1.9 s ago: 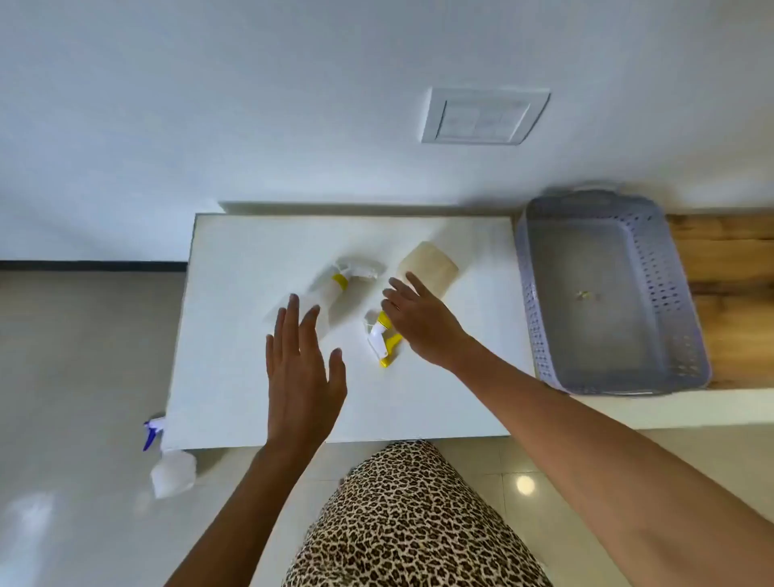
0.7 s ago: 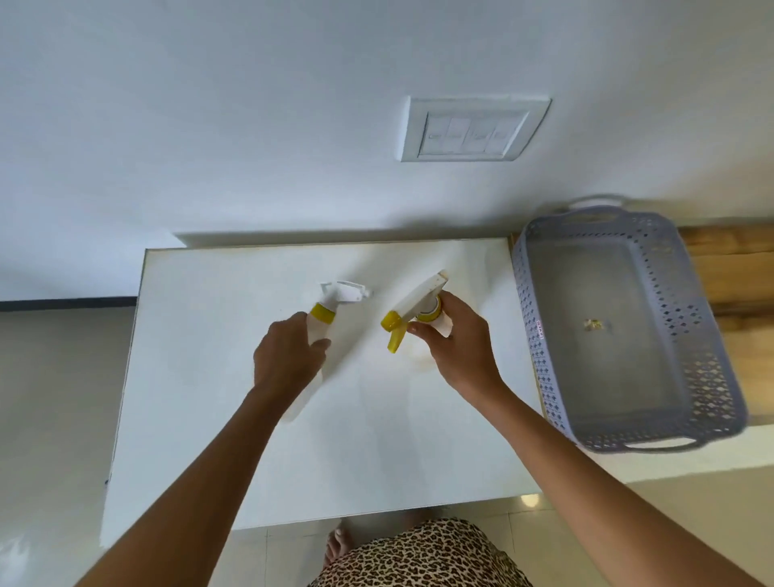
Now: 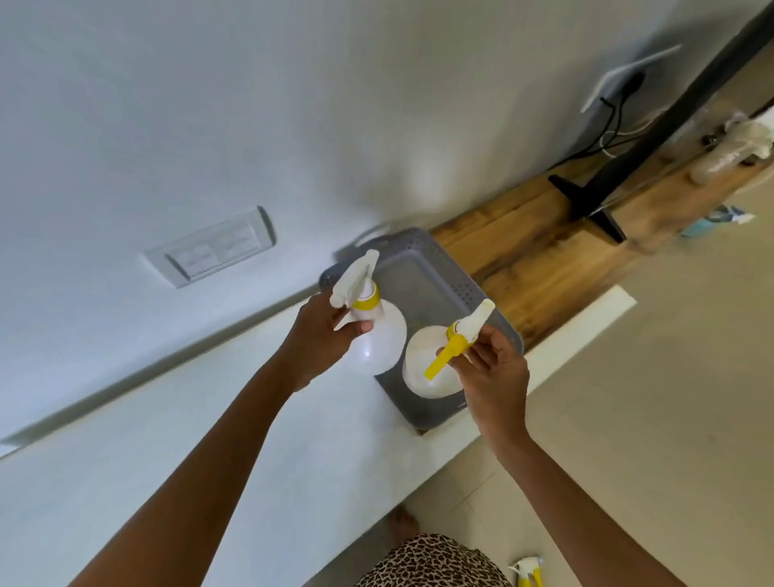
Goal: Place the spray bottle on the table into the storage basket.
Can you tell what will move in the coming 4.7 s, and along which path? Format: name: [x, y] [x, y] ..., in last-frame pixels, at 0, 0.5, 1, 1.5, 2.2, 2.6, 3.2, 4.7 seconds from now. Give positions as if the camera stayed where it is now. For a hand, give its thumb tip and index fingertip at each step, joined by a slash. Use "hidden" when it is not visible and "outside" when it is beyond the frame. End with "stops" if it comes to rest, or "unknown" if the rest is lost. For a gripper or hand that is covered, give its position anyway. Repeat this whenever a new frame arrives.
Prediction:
white spray bottle with yellow collar and white nozzle: [371, 324] [399, 329] [400, 332] stops
cream spray bottle with yellow nozzle and trigger: [440, 356] [444, 369] [434, 372] stops
left hand: [375, 320]/[372, 284] [399, 328]/[394, 302] [400, 334]/[395, 311] [385, 355]/[378, 322] outside unknown
right hand: [440, 355]/[455, 330] [442, 370]/[459, 348] [430, 371]/[446, 354] [426, 378]/[450, 352] outside/[301, 545] outside outside outside/[42, 567]

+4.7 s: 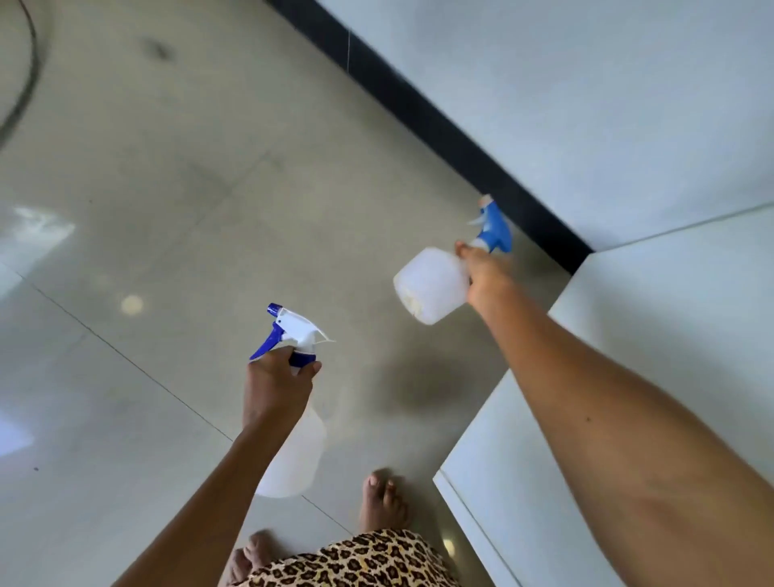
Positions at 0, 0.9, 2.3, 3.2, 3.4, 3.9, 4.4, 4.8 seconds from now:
spray bottle with white head and indigo trigger: [294, 424] hidden hidden outside outside outside outside outside
spray bottle with blue head and orange sticker: [443, 277] hidden hidden outside outside outside outside outside

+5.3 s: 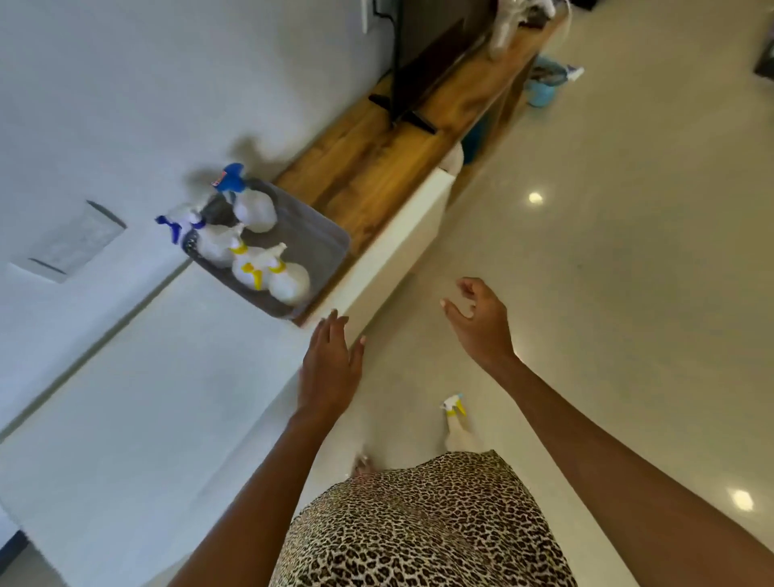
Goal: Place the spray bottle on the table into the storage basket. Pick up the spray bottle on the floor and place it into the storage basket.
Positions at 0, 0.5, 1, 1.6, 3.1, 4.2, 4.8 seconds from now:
cream spray bottle with yellow trigger and light blue tip: [458, 433] [458, 433] [458, 433] [458, 422] [265, 171] [251, 152] [252, 174]
left hand: [364, 339]/[347, 317] [462, 412]/[449, 394] [433, 422]/[432, 410] [432, 406]/[434, 397] [344, 207]/[324, 163] [248, 193]/[226, 181] [253, 210]/[241, 203]
right hand: [448, 306]/[460, 290] [501, 408]/[507, 401] [450, 412]/[458, 407] [451, 405]/[452, 404] [317, 167]/[317, 131] [267, 191]/[264, 175] [269, 210]/[266, 200]

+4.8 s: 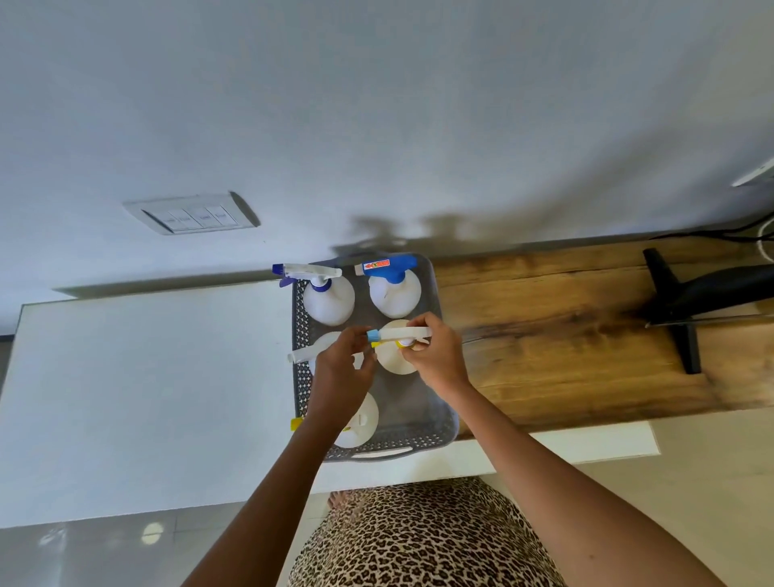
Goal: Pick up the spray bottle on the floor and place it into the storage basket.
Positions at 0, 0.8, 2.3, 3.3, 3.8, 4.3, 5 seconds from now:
left hand: [373, 353]/[369, 330] [342, 385]/[330, 346] outside outside outside outside unknown
right hand: [397, 347]/[406, 330] [384, 365]/[406, 318] outside outside outside outside unknown

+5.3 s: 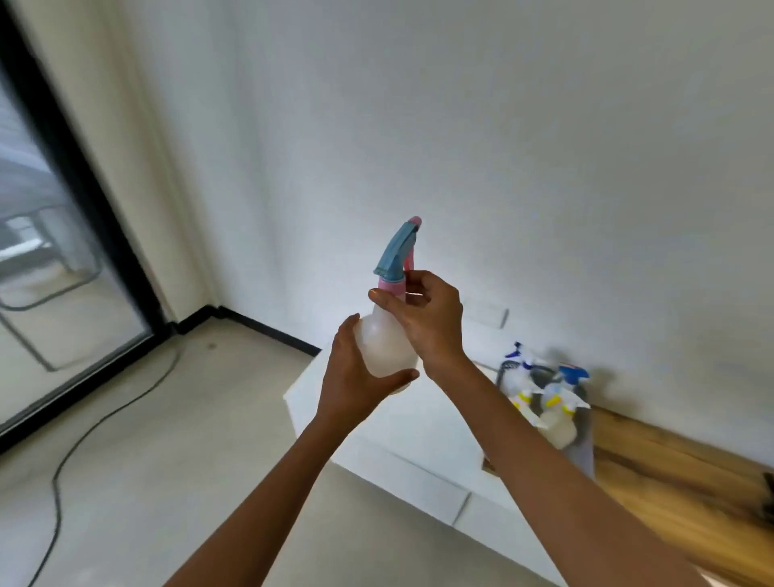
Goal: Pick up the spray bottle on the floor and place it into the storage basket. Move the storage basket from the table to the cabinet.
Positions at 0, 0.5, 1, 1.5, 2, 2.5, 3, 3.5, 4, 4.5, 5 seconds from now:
spray bottle with light blue and pink head: [388, 333] [544, 338] [590, 421] [571, 447] [564, 455] stops
gray perforated plastic storage basket: [550, 421] [550, 421] [550, 421] [550, 421] [550, 421] [550, 421] [550, 421] [550, 421] [536, 419] [539, 419] [553, 393]
left hand: [421, 366]/[365, 316] [568, 369]/[522, 320] [559, 400]/[544, 374] [546, 410]/[538, 391] [547, 414]/[540, 399] [550, 405]/[545, 390] [559, 349]/[557, 339] [559, 339]/[539, 348] [546, 367]/[536, 374] [538, 367]/[537, 374] [520, 341]/[523, 346]
right hand: [368, 287]/[388, 276] [550, 308]/[568, 306] [595, 414]/[606, 406] [576, 444]/[575, 429] [571, 453]/[568, 437] [582, 454]/[588, 434] [608, 429]/[618, 437] [589, 476]/[574, 483] [554, 484]/[542, 482] [565, 485]/[555, 481] [625, 453]/[618, 463]

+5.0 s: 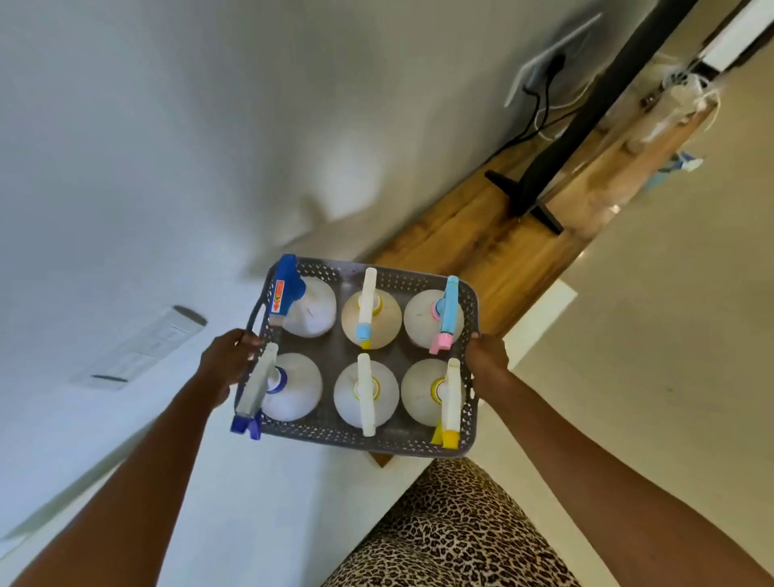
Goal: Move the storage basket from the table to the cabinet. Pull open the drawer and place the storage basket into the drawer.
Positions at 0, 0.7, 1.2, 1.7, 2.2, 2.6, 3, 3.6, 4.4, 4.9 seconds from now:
gray perforated plastic storage basket: [363, 356] [234, 462] [150, 567] [199, 557] [215, 553] [220, 548] [216, 544] [207, 515] stops
left hand: [251, 337]/[263, 342] outside outside outside outside outside outside outside outside outside/[290, 585]
right hand: [475, 334]/[471, 340] [343, 335]/[337, 352] [220, 448]/[227, 449] [247, 471]/[251, 479] [252, 473]/[255, 476] [258, 470]/[262, 476] [252, 482]/[263, 484] [295, 554]/[291, 543] outside [342, 529]/[323, 542]

